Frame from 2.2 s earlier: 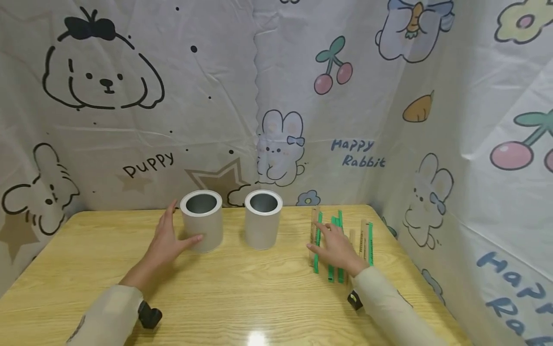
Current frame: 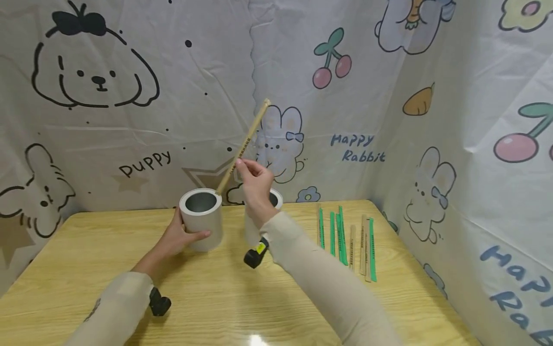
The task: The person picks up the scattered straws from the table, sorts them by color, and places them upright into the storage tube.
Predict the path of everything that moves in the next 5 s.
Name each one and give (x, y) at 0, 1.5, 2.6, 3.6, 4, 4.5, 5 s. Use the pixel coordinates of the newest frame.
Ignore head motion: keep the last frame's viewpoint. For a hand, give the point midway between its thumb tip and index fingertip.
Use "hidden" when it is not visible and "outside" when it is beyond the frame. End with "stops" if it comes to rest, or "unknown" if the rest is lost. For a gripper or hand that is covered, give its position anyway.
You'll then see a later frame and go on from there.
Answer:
brown paper-wrapped straw: (243, 149) (210, 191) stops
brown paper-wrapped straw: (352, 254) (352, 254) (361, 262) (250, 160) (218, 172) (213, 192) (213, 192)
right hand: (239, 161) (325, 216) (354, 237) (258, 145) (224, 162) (259, 165) (309, 200)

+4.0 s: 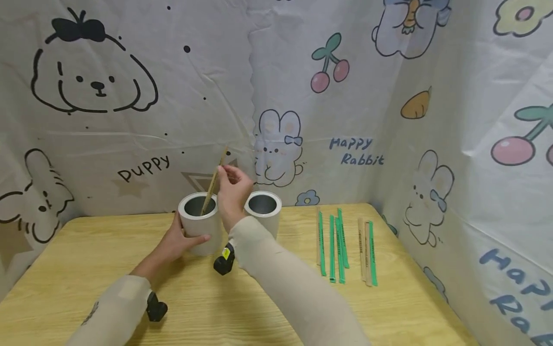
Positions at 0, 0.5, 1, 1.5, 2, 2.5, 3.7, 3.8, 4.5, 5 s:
brown paper-wrapped straw: (217, 176) (212, 195) stops
brown paper-wrapped straw: (318, 236) (318, 236) (318, 236) (318, 236) (322, 235) (317, 231) (228, 157) (222, 158) (188, 196) (188, 196)
right hand: (222, 165) (258, 168) (308, 203) (314, 235) (319, 236) (321, 232) (227, 165) (218, 168) (221, 199) (274, 195)

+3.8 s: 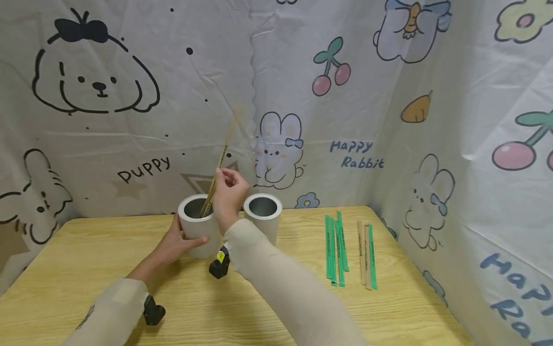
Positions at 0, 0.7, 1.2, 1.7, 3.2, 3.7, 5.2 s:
brown paper-wrapped straw: (223, 160) (189, 198) stops
brown paper-wrapped straw: (362, 252) (362, 252) (362, 252) (362, 252) (362, 244) (319, 174) (211, 199)
right hand: (219, 170) (221, 201) (275, 197) (330, 218) (357, 232) (312, 175) (255, 183)

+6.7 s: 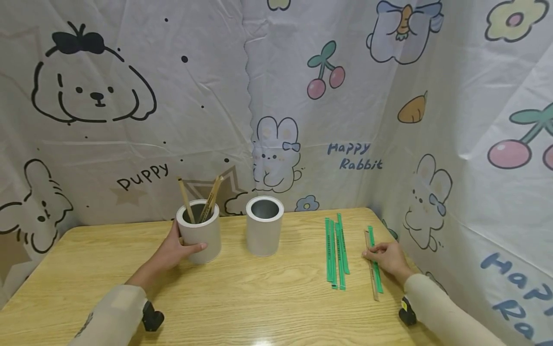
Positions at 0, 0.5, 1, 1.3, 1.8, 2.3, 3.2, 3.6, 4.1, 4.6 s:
brown paper-wrapped straw: (371, 265) (374, 265) (361, 218) (345, 180) (264, 169) (208, 180) (177, 203) stops
right hand: (364, 251) (367, 255) (357, 212) (341, 183) (266, 162) (214, 177) (229, 192) (257, 194) (285, 204) (306, 215)

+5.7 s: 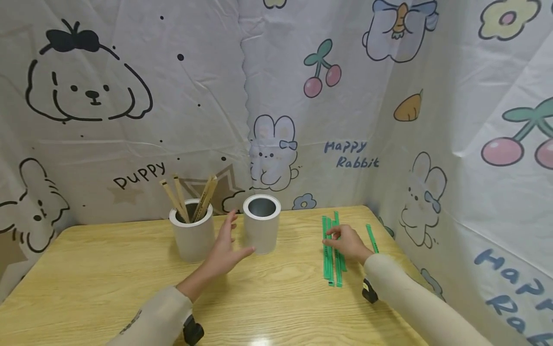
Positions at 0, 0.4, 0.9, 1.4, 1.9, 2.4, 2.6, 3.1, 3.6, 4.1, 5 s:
green paper-wrapped straw: (325, 248) (325, 248) (323, 246) (323, 230) (321, 169) (278, 181) (262, 194) stops
left hand: (246, 225) (253, 218) (259, 216) stops
right hand: (323, 236) (323, 238) (323, 238) (326, 221) (320, 165) (276, 182) (276, 189) (322, 205) (327, 236) (329, 247) (327, 245)

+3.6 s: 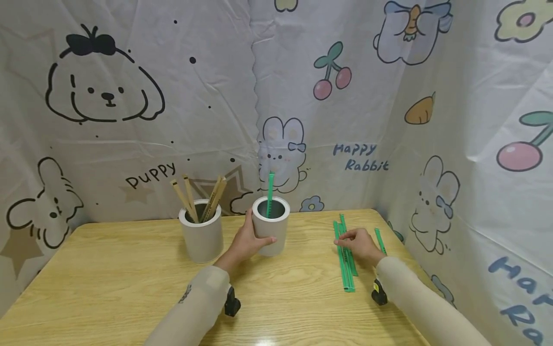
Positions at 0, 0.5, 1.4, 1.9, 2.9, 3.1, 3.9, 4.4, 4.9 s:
green paper-wrapped straw: (340, 257) (340, 255) (339, 253) (339, 253) (336, 236) (333, 211) (282, 178) (262, 195) (262, 195)
right hand: (335, 239) (337, 250) (335, 248) (334, 248) (333, 232) (331, 209) (282, 187) (325, 209) (346, 245)

